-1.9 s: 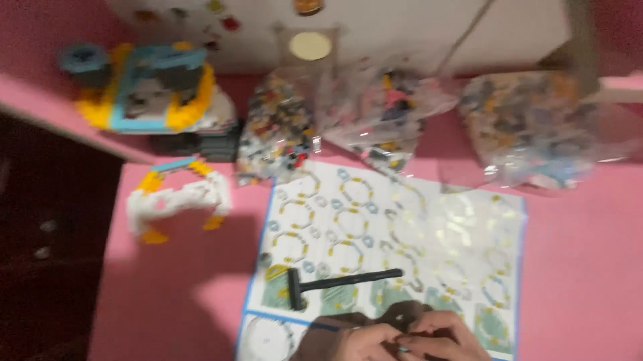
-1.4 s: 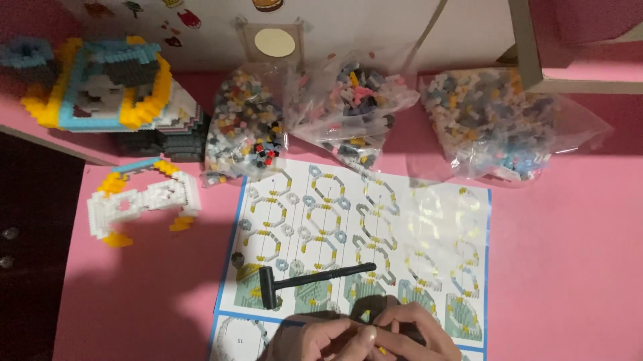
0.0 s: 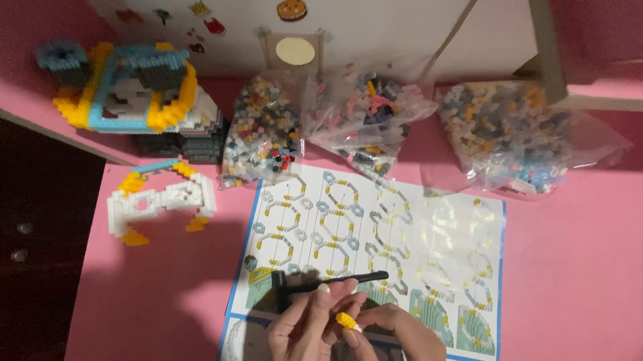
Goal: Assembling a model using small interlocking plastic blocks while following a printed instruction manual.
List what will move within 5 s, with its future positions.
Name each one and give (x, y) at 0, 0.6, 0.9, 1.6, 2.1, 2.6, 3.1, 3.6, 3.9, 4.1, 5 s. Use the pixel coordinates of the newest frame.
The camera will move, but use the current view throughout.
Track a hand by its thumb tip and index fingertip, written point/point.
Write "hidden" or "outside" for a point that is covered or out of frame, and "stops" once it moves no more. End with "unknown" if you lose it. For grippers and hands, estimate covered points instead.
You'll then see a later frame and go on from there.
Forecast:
curved white and yellow block strip: (350, 325) outside outside outside (381, 358) (369, 333) (376, 343) (377, 344) (379, 353) (376, 353) (380, 331)
small light blue brick: hidden hidden hidden hidden hidden (340, 319) (342, 334) (345, 350) (344, 357) (342, 354) (310, 326)
left hand: (326, 278)/(353, 281) (311, 319)/(315, 310) (329, 329)/(332, 313) (319, 325)/(332, 301) (335, 319)/(346, 306) (339, 324)/(345, 288) (333, 321)/(345, 305) (350, 359)/(344, 316) (346, 360)/(341, 342) (345, 359)/(342, 344) (310, 329)/(318, 322)
right hand: (346, 328)/(358, 325) outside/(388, 340) (393, 351)/(380, 345) (387, 334)/(375, 326) (376, 333)/(361, 319) (356, 339)/(344, 334) (356, 345)/(355, 347) (357, 347)/outside (358, 356)/outside (355, 356)/outside (377, 331)/(358, 338)

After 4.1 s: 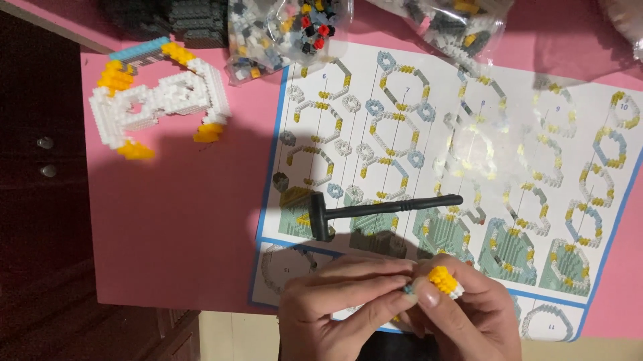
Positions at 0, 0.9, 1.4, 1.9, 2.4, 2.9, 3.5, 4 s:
curved white and yellow block strip: (448, 286) (460, 264) (435, 264) (440, 276) (452, 284) (454, 274) (456, 270) (458, 278)
small light blue brick: (409, 289) (363, 252) (372, 236) (390, 243) (400, 248) (412, 253) (407, 252) hidden
left hand: (413, 296)/(408, 277) (363, 255)/(373, 248) (368, 238)/(359, 220) (387, 245)/(378, 224) (394, 248)/(376, 234) (405, 255)/(382, 234) (399, 255)/(375, 233) (402, 260)/(386, 239)
right hand: (420, 287)/(418, 303) (456, 263)/(426, 269) (437, 266)/(417, 250) (441, 267)/(417, 249) (436, 274)/(426, 274) (430, 263)/(421, 274) (424, 267)/(421, 265) (421, 276)/(420, 259)

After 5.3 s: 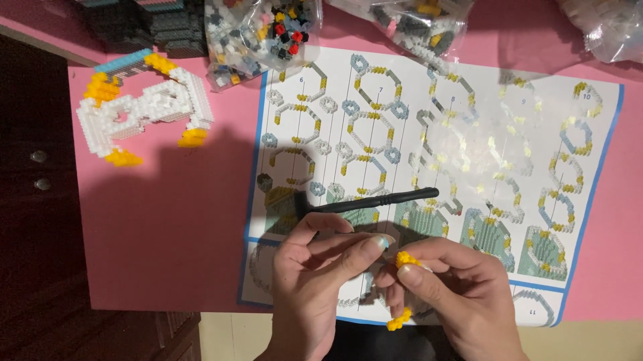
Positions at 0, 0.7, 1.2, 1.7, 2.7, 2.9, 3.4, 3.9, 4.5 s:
curved white and yellow block strip: (414, 286) (435, 306) (439, 308) (441, 312) (435, 316) (436, 317) (432, 303) (413, 295) (419, 268)
small light blue brick: (384, 243) (398, 257) (397, 261) (397, 267) hidden hidden (414, 255) (400, 236) (403, 228)
left hand: (372, 244)/(349, 231) (390, 258)/(362, 249) (388, 262)/(361, 258) (389, 265)/(361, 266) (389, 266)/(366, 264) (390, 265)/(368, 265) (375, 247)/(374, 239) (414, 276)/(408, 269) (421, 282)/(415, 267)
right hand: (400, 269)/(390, 270) (417, 260)/(400, 288) (414, 260)/(399, 292) (412, 269)/(397, 294) (407, 267)/(396, 295) (407, 270)/(397, 293) (423, 262)/(406, 279) (417, 250)/(406, 248) (435, 233)/(413, 244)

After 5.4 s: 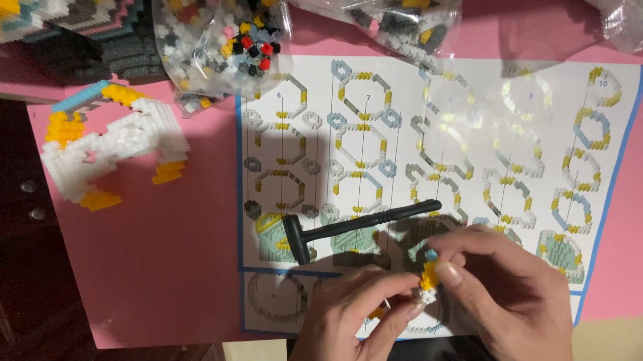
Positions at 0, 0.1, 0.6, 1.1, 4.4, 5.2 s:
curved white and yellow block strip: (426, 295) (427, 295) (431, 296) (410, 312) hidden (412, 292)
small light blue brick: (431, 255) (432, 256) (437, 261) (425, 278) hidden (398, 247)
left hand: (415, 301)/(419, 279) (417, 301)/(421, 281) (421, 301)/(425, 284) (429, 322)/(425, 289) unknown
right hand: (443, 267)/(437, 248) (438, 266)/(433, 262) (443, 268)/(441, 270) (430, 284)/(428, 286) outside (535, 283)/(539, 266)

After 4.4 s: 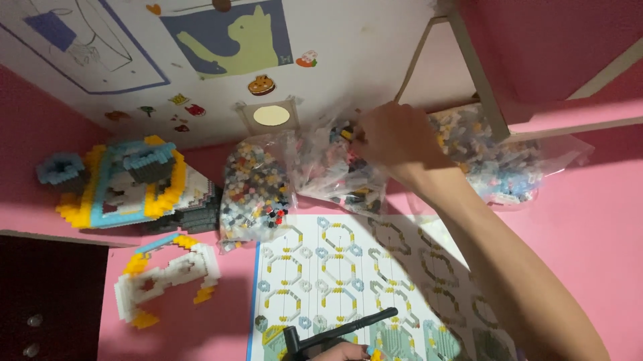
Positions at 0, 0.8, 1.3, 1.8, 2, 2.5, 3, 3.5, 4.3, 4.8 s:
small light blue brick: hidden (371, 348) (379, 352) (379, 351) (375, 341) (382, 349) (383, 353) outside outside outside
longer light blue brick: hidden (448, 344) (425, 346) (421, 322) stops
right hand: (367, 140)/(380, 151) (450, 357)/(450, 344) (434, 360)/(434, 350) outside outside outside outside outside outside outside

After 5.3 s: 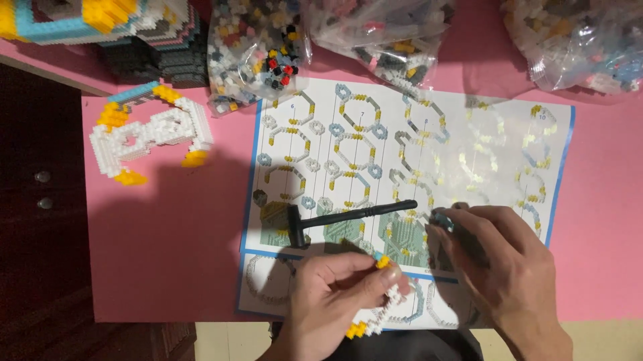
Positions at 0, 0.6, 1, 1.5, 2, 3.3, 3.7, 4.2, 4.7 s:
curved white and yellow block strip: (386, 309) (380, 317) (379, 285) (381, 289) (375, 301) outside outside outside outside
small light blue brick: (378, 257) (393, 274) (380, 245) (388, 251) (388, 268) (402, 324) (401, 325) (404, 330) (407, 337)
longer light blue brick: (443, 221) (443, 231) (427, 243) (410, 249) (420, 261) (411, 317) (409, 319) (409, 323) (413, 330)
left hand: (393, 272)/(401, 268) (407, 297)/(399, 284) (393, 270)/(394, 267) (395, 269)/(397, 261) (394, 279)/(390, 276) (406, 337)/(406, 332) (403, 339)/(405, 332) (403, 343)/(409, 332) (406, 352)/(414, 340)
right hand: (443, 234)/(448, 214) (450, 240)/(454, 240) (428, 252)/(425, 249) (424, 255)/(410, 248) (428, 267)/(424, 264) (413, 311)/(407, 314) (411, 314)/(405, 316) (412, 317)/(405, 318) (414, 322)/(409, 328)

